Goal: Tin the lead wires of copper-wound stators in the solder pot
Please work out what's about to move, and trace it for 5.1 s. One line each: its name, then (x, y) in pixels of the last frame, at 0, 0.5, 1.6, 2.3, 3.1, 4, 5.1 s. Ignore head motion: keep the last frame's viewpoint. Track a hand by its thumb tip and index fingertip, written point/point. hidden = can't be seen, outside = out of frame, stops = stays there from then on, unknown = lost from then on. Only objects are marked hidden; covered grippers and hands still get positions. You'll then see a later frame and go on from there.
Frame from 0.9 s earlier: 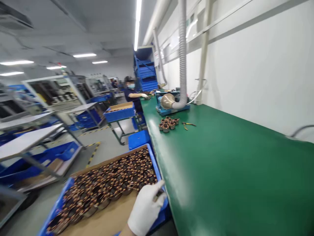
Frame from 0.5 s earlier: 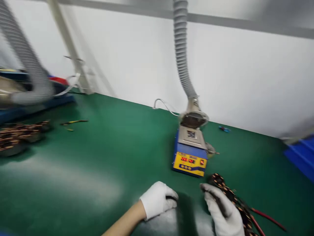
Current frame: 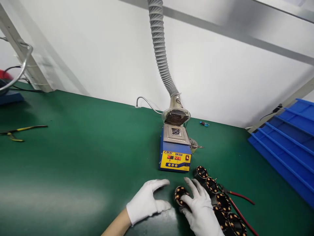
copper-wound stator: (182, 196) (159, 190) (157, 193) (157, 192) (160, 191) (154, 197) (153, 198)
left hand: (167, 207)/(168, 184) (159, 202)/(161, 190) (145, 167)/(148, 175) (152, 173)/(152, 170) (160, 198)/(162, 184) (153, 174)/(154, 170) (155, 186)/(153, 176)
right hand: (185, 204)/(180, 198) (163, 186)/(162, 184) (162, 188)/(152, 185) (161, 186)/(153, 185) (166, 182)/(155, 183) (143, 205)/(152, 188) (146, 202)/(153, 186)

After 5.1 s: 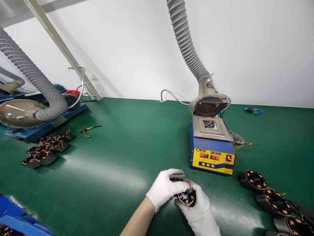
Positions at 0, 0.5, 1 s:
left hand: (187, 185)/(184, 173) (179, 178)/(180, 172) (174, 167)/(177, 169)

